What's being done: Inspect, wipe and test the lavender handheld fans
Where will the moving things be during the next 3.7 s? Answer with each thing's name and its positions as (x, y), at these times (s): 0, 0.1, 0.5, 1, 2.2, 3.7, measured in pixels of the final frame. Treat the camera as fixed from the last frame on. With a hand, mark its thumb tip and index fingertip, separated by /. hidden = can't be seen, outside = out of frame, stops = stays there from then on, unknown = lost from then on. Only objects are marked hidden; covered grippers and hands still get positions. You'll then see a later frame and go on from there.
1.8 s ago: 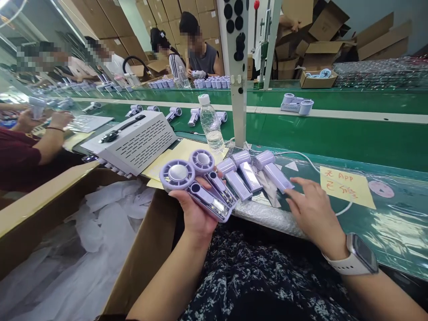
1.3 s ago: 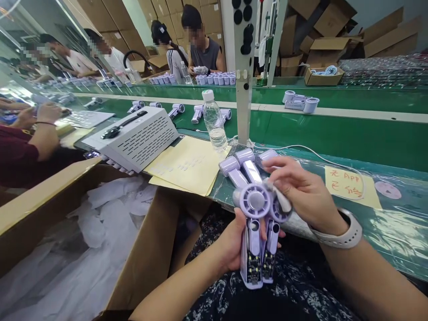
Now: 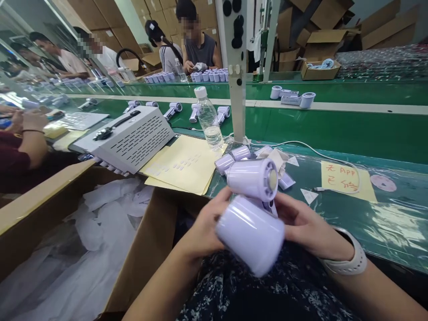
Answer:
lavender handheld fan: (214, 203) (212, 201) (219, 201) (231, 197) (233, 200) (247, 209)
lavender handheld fan: (255, 183) (272, 192) (276, 195) (274, 196) (276, 200) (293, 212)
right hand: (263, 236)/(248, 200) (270, 228)/(257, 190) (274, 211)/(264, 196) (273, 214)/(265, 201) (275, 207)/(265, 201) (298, 197)/(279, 206)

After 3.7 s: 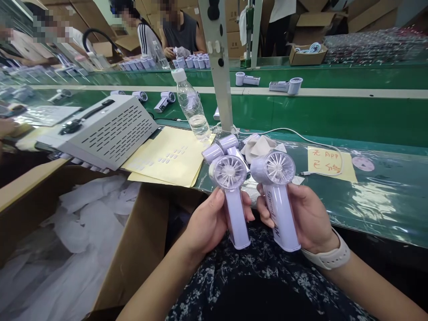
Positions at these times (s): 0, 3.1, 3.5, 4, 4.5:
lavender handheld fan: (233, 196) (182, 181) (240, 230) (235, 217) (236, 215)
lavender handheld fan: (278, 196) (356, 168) (290, 223) (282, 198) (269, 215)
left hand: (227, 187)/(242, 194) (203, 205)/(131, 153) (235, 236)/(250, 206) (250, 243)/(233, 198) (230, 186)/(228, 174)
right hand: (283, 181)/(265, 191) (311, 191)/(343, 153) (288, 213)/(294, 192) (268, 216)/(272, 174) (268, 190)/(262, 172)

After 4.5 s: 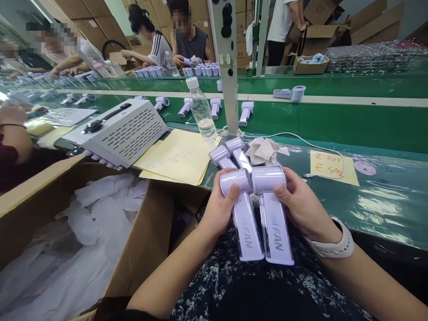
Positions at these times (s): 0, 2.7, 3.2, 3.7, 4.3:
lavender handheld fan: hidden (220, 166) (221, 169) (210, 164) (222, 179)
lavender handheld fan: (246, 112) (246, 112) (246, 112) (246, 112) (264, 110)
left hand: (238, 181)/(235, 173) (234, 188)/(232, 174) (233, 188)/(233, 175) (209, 175)/(204, 162) (209, 164)/(233, 169)

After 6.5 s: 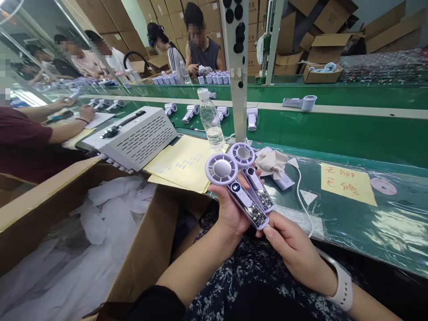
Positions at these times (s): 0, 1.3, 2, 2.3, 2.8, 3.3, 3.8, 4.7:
lavender handheld fan: (235, 187) (243, 201) (244, 195) (246, 195) (245, 199) (249, 199) (251, 201) (252, 207)
lavender handheld fan: (251, 174) (289, 201) (302, 198) (293, 198) (295, 202) (299, 201) (302, 205) (296, 212)
white charging cable: (299, 189) (320, 168) stops
left hand: (208, 180)/(244, 189) (252, 198)/(255, 179) (261, 214)/(254, 192) (260, 215)/(254, 191) (255, 205)/(254, 197) (258, 208)/(256, 200) (260, 211)/(256, 200) (256, 210)/(263, 199)
right hand: (263, 226)/(259, 239) (277, 215)/(266, 196) (288, 210)/(279, 203) (284, 211)/(276, 201) (286, 208)/(276, 206) (290, 211)/(276, 204) (292, 206)/(282, 196) (296, 198)/(282, 207)

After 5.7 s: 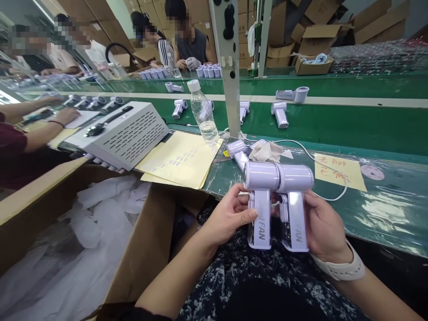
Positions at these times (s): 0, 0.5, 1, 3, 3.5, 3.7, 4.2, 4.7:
lavender handheld fan: (261, 201) (240, 205) (210, 210) (191, 241) (212, 239) (211, 237) (211, 234) (206, 239)
lavender handheld fan: (295, 202) (365, 278) hidden (294, 185) stops
clear plastic bottle with white cap: (203, 113) (203, 113) (203, 113) (200, 124) (241, 206) (246, 203) (243, 193) (192, 123)
right hand: (297, 190)/(284, 182) (304, 246)/(307, 210) unknown

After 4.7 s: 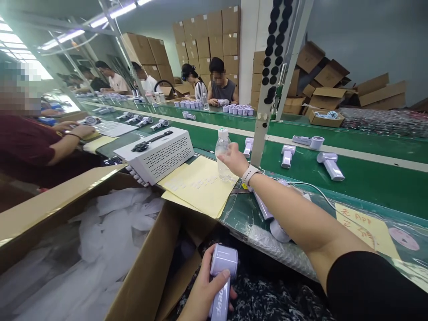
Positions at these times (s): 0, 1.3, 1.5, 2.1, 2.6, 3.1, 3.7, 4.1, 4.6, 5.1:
lavender handheld fan: (222, 278) (269, 267) (272, 263) (289, 270) (405, 275) hidden hidden hidden hidden hidden
lavender handheld fan: (280, 233) (280, 233) (280, 233) (280, 233) (305, 231) (264, 222) (297, 257) (301, 259) (308, 289) (304, 271)
off-white wiping cloth: hidden (277, 224) (294, 212) (309, 222) hidden hidden (361, 238) (364, 246) (325, 251) (347, 248)
left hand: (230, 262)/(216, 246) (288, 275)/(258, 221) (292, 279)/(262, 225) (281, 274)/(292, 283) (325, 266)/(313, 220) (280, 214)/(272, 203) (311, 264)/(301, 226) (315, 255)/(313, 234) (325, 283)/(323, 249) (316, 267)/(318, 242)
right hand: (218, 155)/(224, 147) (283, 219)/(270, 227) (300, 200)/(286, 210) (303, 225)/(293, 217) (385, 276)/(371, 264) unknown

